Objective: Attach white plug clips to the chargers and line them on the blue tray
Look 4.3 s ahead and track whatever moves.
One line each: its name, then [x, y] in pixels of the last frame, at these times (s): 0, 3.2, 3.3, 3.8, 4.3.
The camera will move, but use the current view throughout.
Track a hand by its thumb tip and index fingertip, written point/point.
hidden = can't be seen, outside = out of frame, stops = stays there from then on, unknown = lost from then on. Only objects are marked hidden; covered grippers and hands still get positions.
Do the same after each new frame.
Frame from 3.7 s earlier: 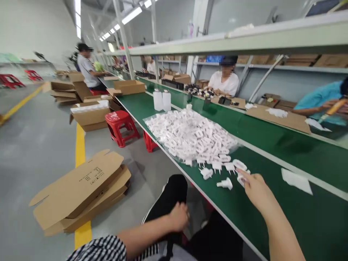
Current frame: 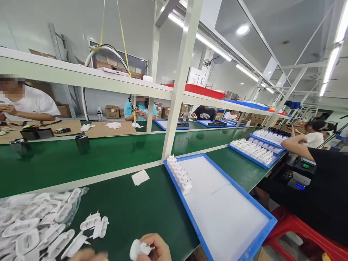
white two-pin plug clip: hidden hidden outside outside [141, 255]

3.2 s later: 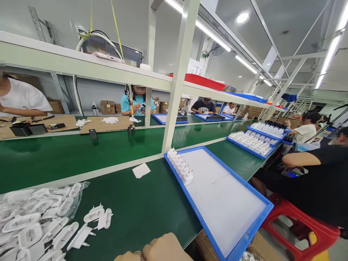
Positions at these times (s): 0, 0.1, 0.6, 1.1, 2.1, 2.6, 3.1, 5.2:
white two-pin plug clip: hidden [146, 260] [144, 256] [147, 241] [151, 221] [141, 251] [146, 247] [194, 182]
white charger body: hidden outside outside [146, 250] [149, 246] outside outside [192, 186]
right hand: outside outside outside/[142, 254] outside/[148, 251] [159, 240]/[160, 222] outside/[151, 259] outside/[158, 245] outside

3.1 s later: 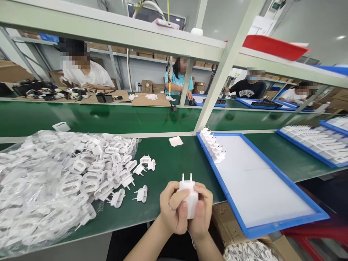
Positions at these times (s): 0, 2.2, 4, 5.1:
white two-pin plug clip: [187, 184] [227, 162] stops
white charger body: [188, 202] [224, 164] stops
white two-pin plug clip: [141, 194] [141, 194] [184, 189] [173, 190]
white charger body: [61, 127] [61, 127] [149, 123] [160, 191]
left hand: [184, 201]/[190, 192] outside [149, 126]/[149, 122] [164, 204]/[162, 183]
right hand: [203, 199]/[196, 185] [148, 208]/[144, 192] [183, 191]/[181, 187] [175, 191]/[174, 187]

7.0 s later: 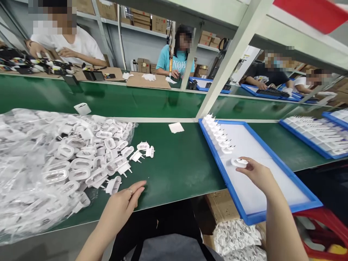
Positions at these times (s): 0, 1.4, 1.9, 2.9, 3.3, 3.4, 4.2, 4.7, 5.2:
white two-pin plug clip: [241, 162] [234, 156] stops
white charger body: [237, 163] [230, 159] stops
white two-pin plug clip: [136, 156] [160, 167] [186, 170] [187, 175] [190, 175] [191, 178] [184, 170] [181, 167] [167, 178]
white charger body: [83, 109] [83, 109] [83, 109] [83, 109] [155, 105] [157, 106] [164, 150] [163, 182] [157, 183]
left hand: [142, 189]/[145, 182] [154, 166]/[157, 167] [168, 166]/[172, 164] [139, 110]/[137, 108] [152, 116]/[153, 104] [158, 116]/[157, 106] [158, 157]/[163, 161] [166, 186]/[166, 171] [167, 185]/[166, 174]
right hand: [237, 167]/[238, 161] [186, 178]/[184, 167] [188, 169]/[184, 170] [186, 176]/[197, 185] [185, 174]/[182, 170] [184, 175]/[183, 175] [188, 173]/[187, 168] [180, 167]/[180, 166] [169, 180]/[165, 178]

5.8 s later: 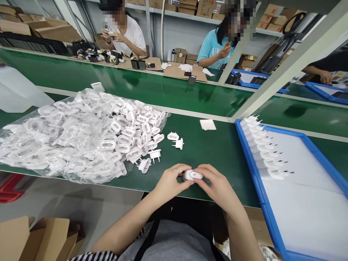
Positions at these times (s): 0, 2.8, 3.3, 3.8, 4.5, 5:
white two-pin plug clip: [194, 174] hidden [200, 174] [199, 175] [200, 169] [200, 165]
white charger body: [188, 177] hidden [196, 178] [198, 177] [197, 168] [197, 162]

